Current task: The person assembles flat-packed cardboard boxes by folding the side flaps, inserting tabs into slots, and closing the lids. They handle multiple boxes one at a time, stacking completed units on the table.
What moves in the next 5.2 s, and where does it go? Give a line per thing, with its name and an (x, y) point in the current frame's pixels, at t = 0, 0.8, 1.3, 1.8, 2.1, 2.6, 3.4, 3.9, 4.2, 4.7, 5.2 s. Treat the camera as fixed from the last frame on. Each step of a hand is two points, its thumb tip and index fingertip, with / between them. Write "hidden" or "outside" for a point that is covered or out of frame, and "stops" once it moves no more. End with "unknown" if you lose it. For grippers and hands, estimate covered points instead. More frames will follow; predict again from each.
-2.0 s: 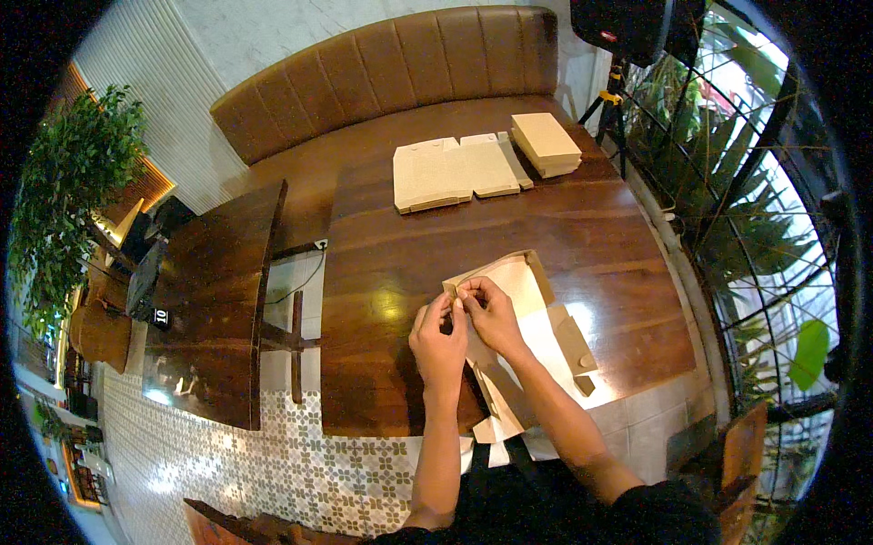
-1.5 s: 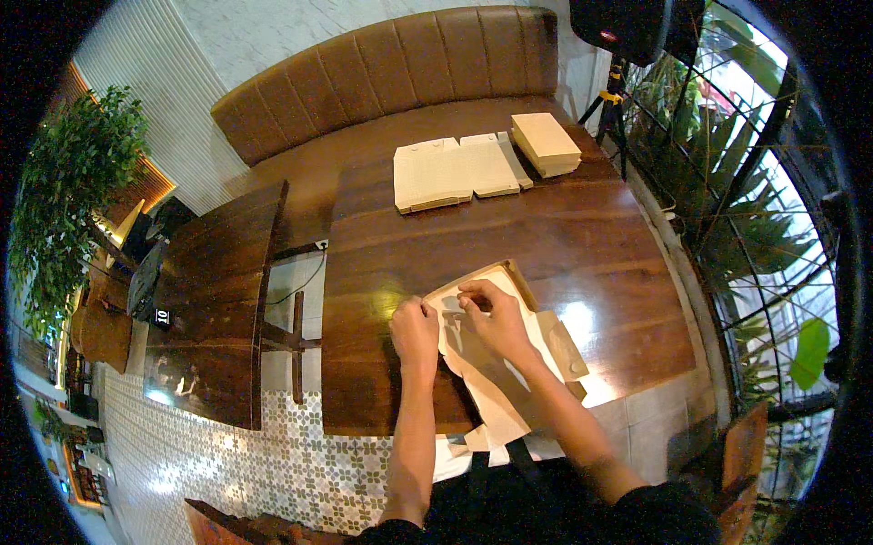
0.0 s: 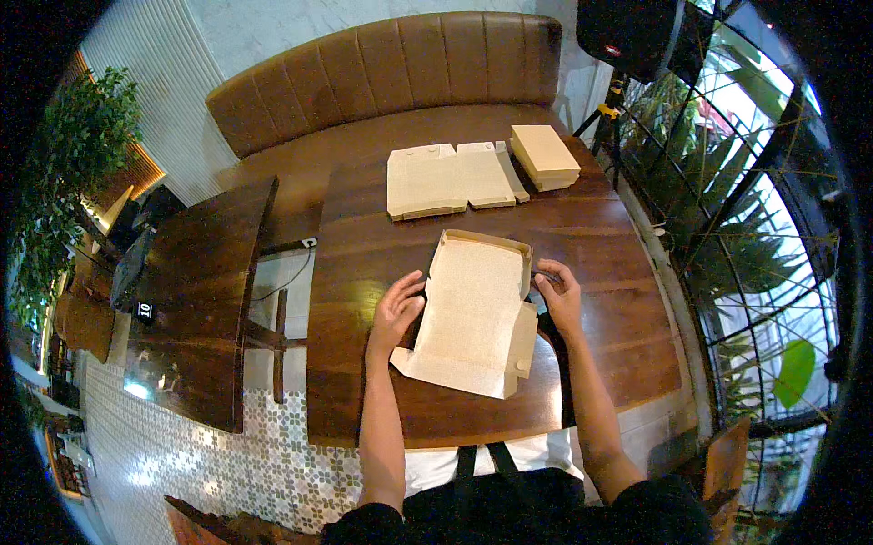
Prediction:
brown cardboard box with hinged lid: (472, 313) (496, 312) (499, 316) (466, 336) (464, 332) (464, 353) (476, 372) (479, 352) stops
left hand: (423, 300)/(416, 272) (369, 282)/(382, 269) (384, 281)/(395, 271) (445, 255)/(442, 247) (516, 238)/(508, 240) (491, 278)/(480, 265) (486, 307)/(469, 288) (496, 289)/(470, 265) (494, 283)/(469, 259) (499, 280)/(480, 256) (497, 282)/(487, 261)
right hand: (538, 277)/(539, 266) (512, 398)/(500, 355) (536, 300)/(541, 275) (515, 307)/(519, 295) (518, 309)/(519, 296) (511, 304)/(514, 296) (500, 297)/(500, 300) (505, 280)/(502, 281) stops

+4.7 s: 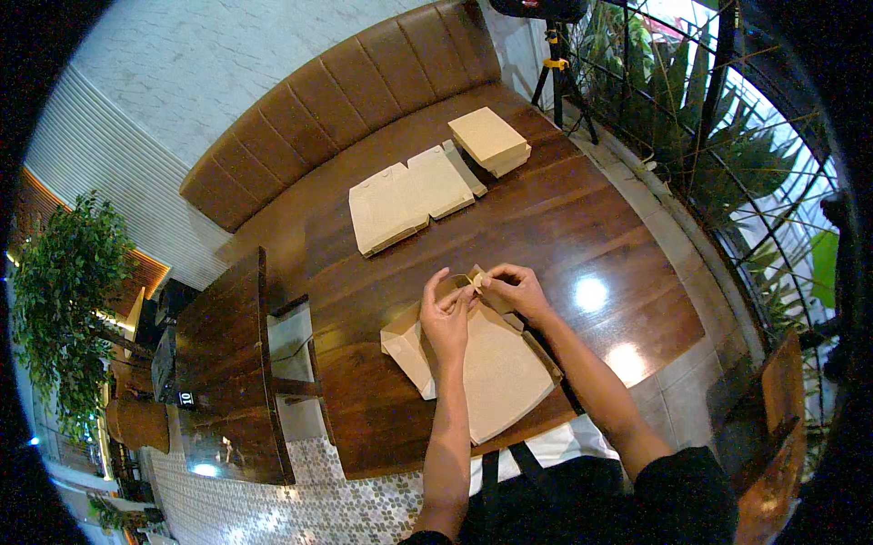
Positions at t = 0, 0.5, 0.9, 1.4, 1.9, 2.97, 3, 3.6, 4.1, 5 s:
brown cardboard box with hinged lid: (477, 357) (478, 362) (476, 363) (476, 365) (475, 368) (474, 368) (474, 368) (463, 361) (459, 358) (451, 350)
left hand: (471, 288)/(448, 269) (472, 288)/(458, 271) (475, 290)/(462, 275) (471, 291)/(460, 280) (470, 291)/(459, 280) (475, 294)/(467, 285) (475, 294)/(468, 285) (470, 298)/(464, 292) (475, 306)/(476, 293) (399, 323)/(395, 315)
right hand: (484, 281)/(483, 282) (484, 287)/(481, 288) (486, 285)/(479, 291) (482, 288)/(480, 289) (481, 296)/(482, 294) (480, 288)/(483, 288) (481, 287)/(483, 287) (478, 291)/(479, 290) (484, 290)/(487, 280) (426, 283)/(426, 273)

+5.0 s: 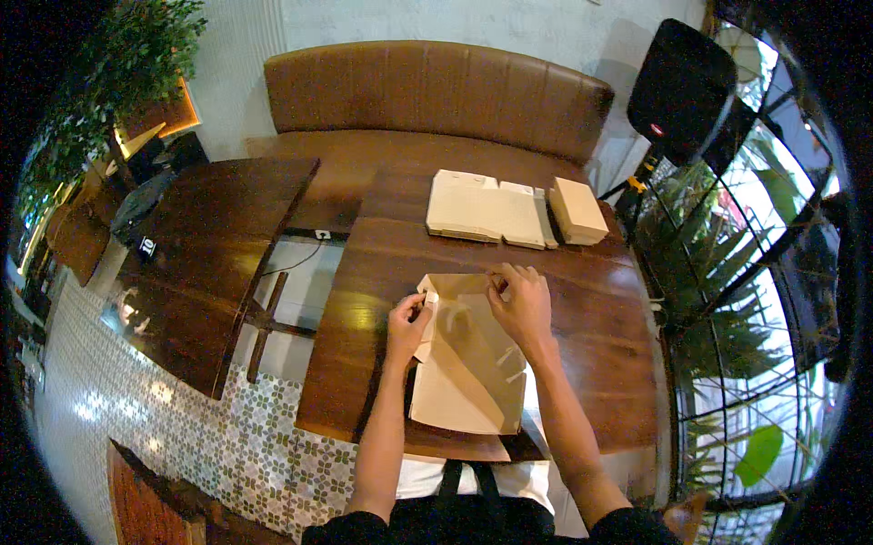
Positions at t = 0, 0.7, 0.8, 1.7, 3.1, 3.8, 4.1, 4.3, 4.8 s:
brown cardboard box with hinged lid: (469, 354) (477, 358) (479, 358) (474, 373) (470, 375) (477, 375) stops
left hand: (430, 306)/(428, 297) (435, 309)/(432, 300) (438, 309)/(436, 300) (439, 309)/(438, 311) (429, 304)/(432, 315) (436, 306)/(436, 317) (441, 310)/(437, 313) (443, 310)/(435, 300) (445, 314)/(436, 322)
right hand: (493, 286)/(497, 278) (436, 273)/(448, 278) (447, 269)/(455, 273) (451, 314)/(451, 307) (440, 320)/(440, 311) (448, 313)/(445, 320) (447, 314)/(450, 315) (452, 316)/(455, 312) (530, 322)/(543, 326)

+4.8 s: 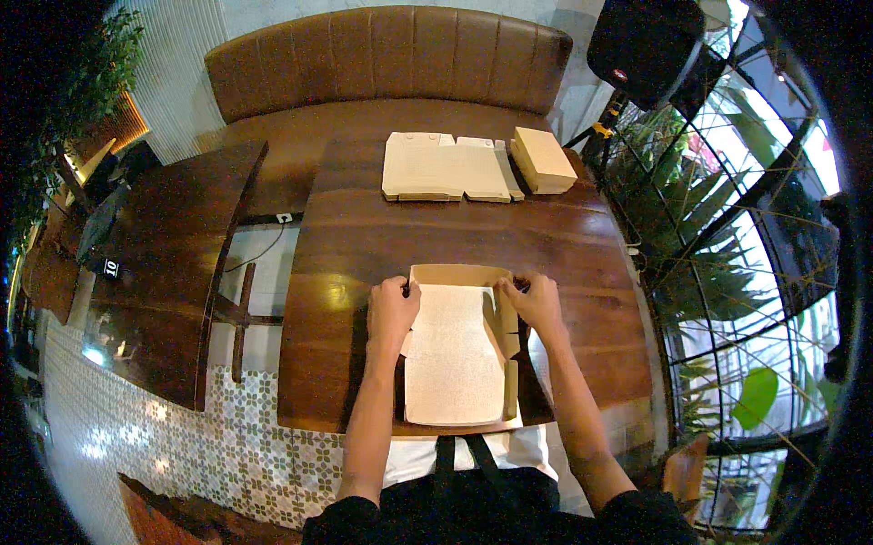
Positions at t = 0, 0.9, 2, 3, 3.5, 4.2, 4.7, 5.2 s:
brown cardboard box with hinged lid: (461, 343) (456, 326) (457, 319) (458, 270) (457, 272) (458, 273) (448, 284) (447, 285)
left hand: (413, 284)/(405, 294) (384, 306)/(381, 299) (412, 284)/(411, 270) (379, 255)/(384, 252) (467, 288)/(466, 277) (502, 279)/(492, 283) (489, 275)/(487, 275) (497, 293)/(490, 293)
right hand: (505, 282)/(518, 284) (520, 290)/(517, 287) (530, 290)/(540, 270) (515, 313)/(521, 316) (516, 286)/(516, 284) (509, 291)/(505, 284) (496, 298)/(505, 286) (513, 284)/(515, 283)

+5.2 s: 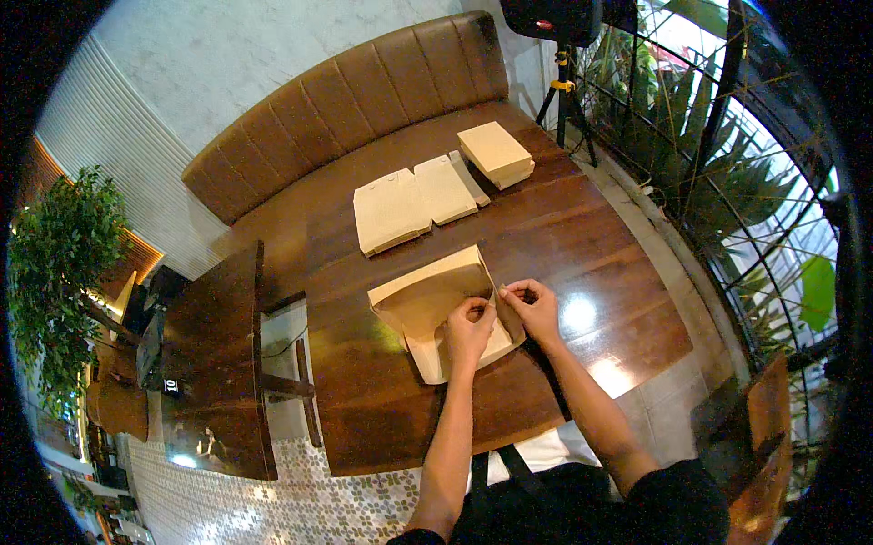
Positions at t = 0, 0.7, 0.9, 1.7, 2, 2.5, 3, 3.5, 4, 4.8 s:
brown cardboard box with hinged lid: (445, 313) (444, 311) (444, 311) (444, 309) (444, 308) (443, 305) (440, 302) (441, 301) (444, 304) (423, 258)
left hand: (491, 305)/(487, 306) (491, 302)/(490, 302) (493, 302)/(490, 298) (492, 304)/(490, 300) (497, 306)/(492, 296) (509, 308)/(501, 294) (506, 310)/(493, 289) (512, 315)/(496, 290) (520, 319)/(494, 292) (472, 267)/(461, 249)
right hand: (503, 291)/(506, 288) (504, 293)/(506, 284) (505, 293)/(508, 284) (504, 295)/(509, 285) (505, 295)/(509, 286) (507, 293)/(510, 284) (505, 293)/(507, 282) (506, 292)/(507, 285) (508, 293)/(512, 287) (476, 249)/(479, 242)

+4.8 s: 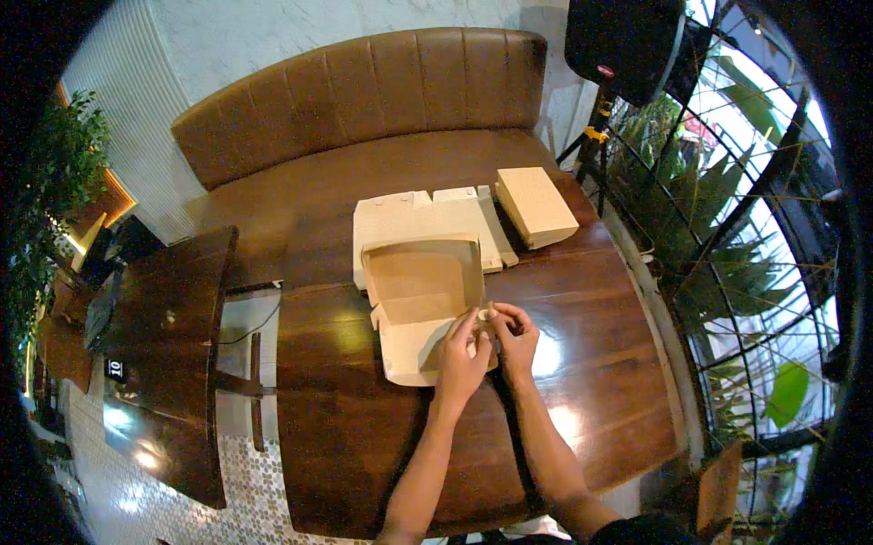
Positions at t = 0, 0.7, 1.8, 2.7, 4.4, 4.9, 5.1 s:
brown cardboard box with hinged lid: (428, 309) (418, 308) (420, 278) (399, 286) (373, 247) (397, 284) (395, 286)
left hand: (486, 338)/(475, 312) (466, 297)/(465, 299) (449, 269)/(431, 256) (438, 277)/(409, 257) (401, 252)/(392, 235) (342, 278)/(345, 283) (351, 283)/(338, 280)
right hand: (491, 314)/(495, 306) (483, 314)/(487, 304) (463, 258)/(469, 240) (454, 262)/(456, 247) (437, 265)/(446, 243) (461, 275)/(462, 259) (453, 277)/(457, 266)

